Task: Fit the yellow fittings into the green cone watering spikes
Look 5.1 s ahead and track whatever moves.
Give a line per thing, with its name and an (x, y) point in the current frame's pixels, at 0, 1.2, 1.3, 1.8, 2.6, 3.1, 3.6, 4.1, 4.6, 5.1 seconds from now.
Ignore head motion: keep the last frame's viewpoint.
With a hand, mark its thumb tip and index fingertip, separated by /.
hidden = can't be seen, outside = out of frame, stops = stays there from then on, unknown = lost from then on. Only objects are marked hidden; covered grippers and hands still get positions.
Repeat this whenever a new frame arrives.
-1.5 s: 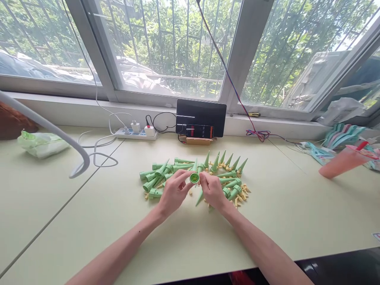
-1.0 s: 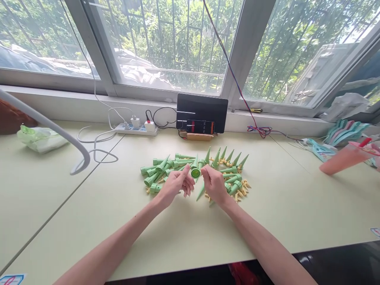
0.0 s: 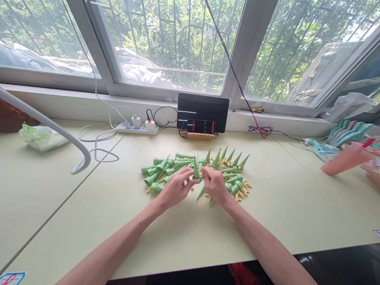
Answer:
green cone watering spike: (196, 169) (199, 181) (199, 181) (197, 174) (192, 170) (194, 175) (192, 176) (192, 177) (193, 177) (194, 180)
left hand: (197, 180)/(197, 181) (199, 177)/(194, 184) (200, 178)/(194, 183) (196, 178)/(197, 174) (196, 174)/(195, 174) stops
right hand: (203, 169)/(207, 181) (203, 170)/(204, 180) (203, 169)/(205, 181) (203, 169)/(204, 182) (197, 171)/(199, 179) (199, 168)/(202, 178) (196, 173)/(198, 180) (197, 173)/(198, 181) (196, 172)/(199, 179) (192, 179)/(200, 183)

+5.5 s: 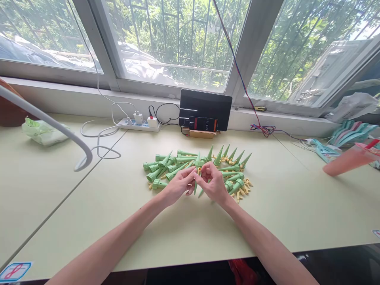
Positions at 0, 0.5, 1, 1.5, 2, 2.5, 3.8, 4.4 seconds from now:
green cone watering spike: (197, 177) (197, 177) (197, 177) (197, 178) (197, 177) (197, 178) (190, 164) (185, 169)
yellow valve fitting: (199, 171) (200, 171) (200, 171) (200, 171) (200, 171) (200, 171) hidden (192, 164)
left hand: (200, 170)/(198, 179) (199, 170)/(200, 179) (200, 171)/(200, 179) (199, 171)/(200, 180) (199, 171)/(198, 179) (200, 172)/(203, 177) (194, 161)/(193, 166) (191, 166)/(189, 155)
right hand: (195, 176)/(202, 175) (196, 175)/(203, 176) (196, 176)/(203, 176) (197, 176)/(203, 176) (194, 178)/(198, 169) (196, 176)/(195, 172) (199, 174)/(201, 160) (191, 187)/(190, 186)

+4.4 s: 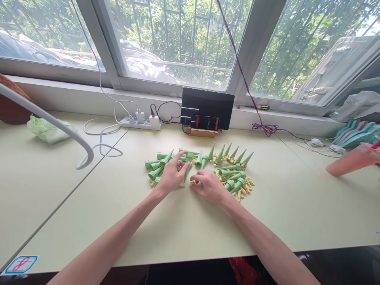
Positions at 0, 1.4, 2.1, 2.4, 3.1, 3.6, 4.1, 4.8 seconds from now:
green cone watering spike: (186, 168) (189, 179) (191, 182) stops
yellow valve fitting: (193, 162) (196, 177) stops
small yellow cap nut: (194, 183) (200, 166) (199, 167) (198, 167) stops
left hand: (193, 164)/(190, 153) (193, 173)/(194, 168) (197, 169)/(198, 172) stops
right hand: (192, 186)/(191, 185) (203, 167)/(200, 170) (203, 167)/(199, 168) (203, 167)/(199, 168) (200, 168)/(197, 169) stops

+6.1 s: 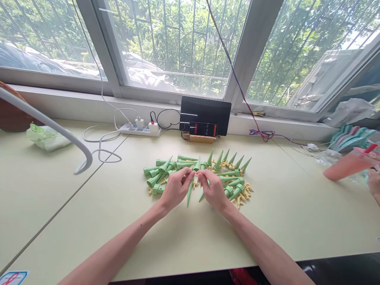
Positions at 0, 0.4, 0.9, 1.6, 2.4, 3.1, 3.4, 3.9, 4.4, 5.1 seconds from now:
green cone watering spike: (190, 189) (190, 188) (190, 186) (191, 176) (190, 170) stops
yellow valve fitting: (195, 184) (195, 184) (196, 185) (197, 173) (196, 170) (196, 173) stops
small yellow cap nut: (197, 173) (202, 169) (202, 168) (203, 168) (202, 170) (200, 172) stops
left hand: (195, 173)/(194, 181) (193, 174)/(193, 175) (194, 184)/(196, 176) (194, 176)/(194, 167) (192, 172)/(191, 161) (193, 174)/(193, 162) (192, 174)/(193, 162) (193, 177)/(193, 163) stops
right hand: (201, 174)/(195, 177) (205, 172)/(201, 171) (205, 173)/(201, 171) (206, 172)/(202, 170) (204, 174)/(203, 173) (202, 175)/(201, 173) (201, 175)/(199, 173) (200, 175)/(199, 173) (201, 174)/(198, 177) (199, 174)/(199, 174)

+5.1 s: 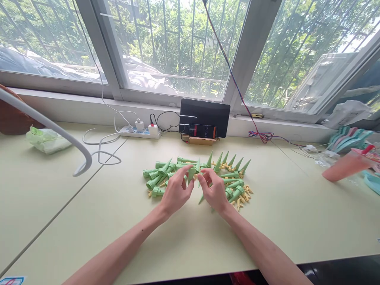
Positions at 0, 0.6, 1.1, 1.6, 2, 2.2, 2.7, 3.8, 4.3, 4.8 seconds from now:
right hand: (199, 176)/(199, 176) (198, 177)/(198, 181) (200, 176)/(203, 188) (196, 179)/(204, 189) (198, 178)/(197, 178) (198, 177)/(198, 183) (199, 177)/(199, 181) (198, 178)/(197, 180) (201, 175)/(201, 187) (199, 177)/(199, 181)

